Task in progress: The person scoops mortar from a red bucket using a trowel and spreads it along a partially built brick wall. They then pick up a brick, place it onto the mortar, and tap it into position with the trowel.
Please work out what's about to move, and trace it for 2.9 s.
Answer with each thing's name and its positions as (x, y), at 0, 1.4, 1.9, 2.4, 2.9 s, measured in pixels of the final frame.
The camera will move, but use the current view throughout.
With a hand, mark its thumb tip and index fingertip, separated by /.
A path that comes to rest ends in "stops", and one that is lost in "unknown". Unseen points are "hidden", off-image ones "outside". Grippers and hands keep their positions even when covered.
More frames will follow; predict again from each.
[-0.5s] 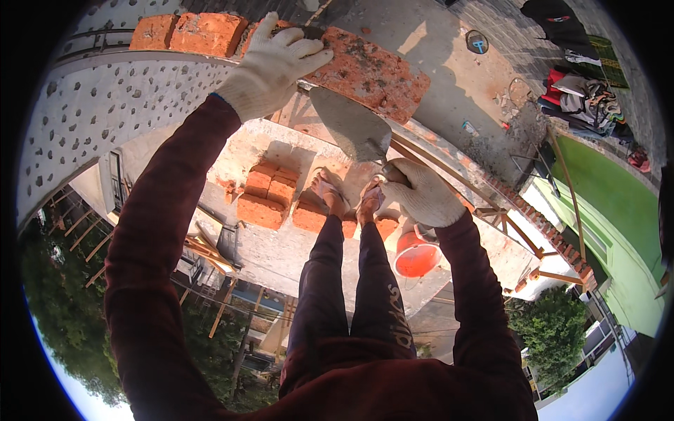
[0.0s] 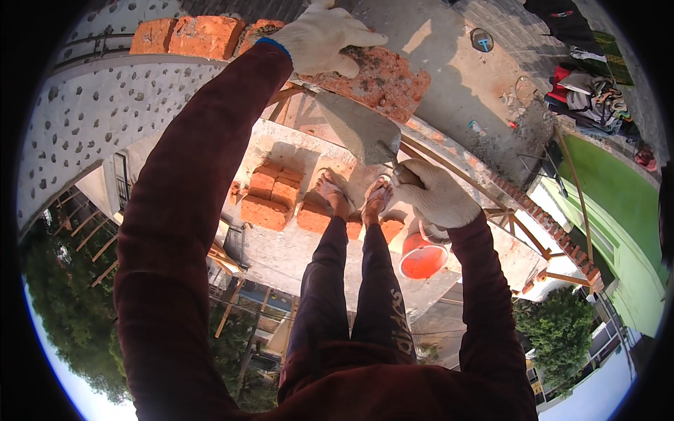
steel trowel with wooden handle: (364, 134) (445, 87) (469, 139) (452, 111) (457, 108)
left hand: (352, 69)/(381, 36) (348, 68)/(363, 42) (334, 105)/(356, 61) (351, 119)/(357, 64) (345, 310)/(338, 285)
right hand: (402, 189)/(407, 189) (434, 186)/(460, 148) (412, 177)/(420, 176) (408, 198)/(420, 171) (458, 205)/(469, 188)

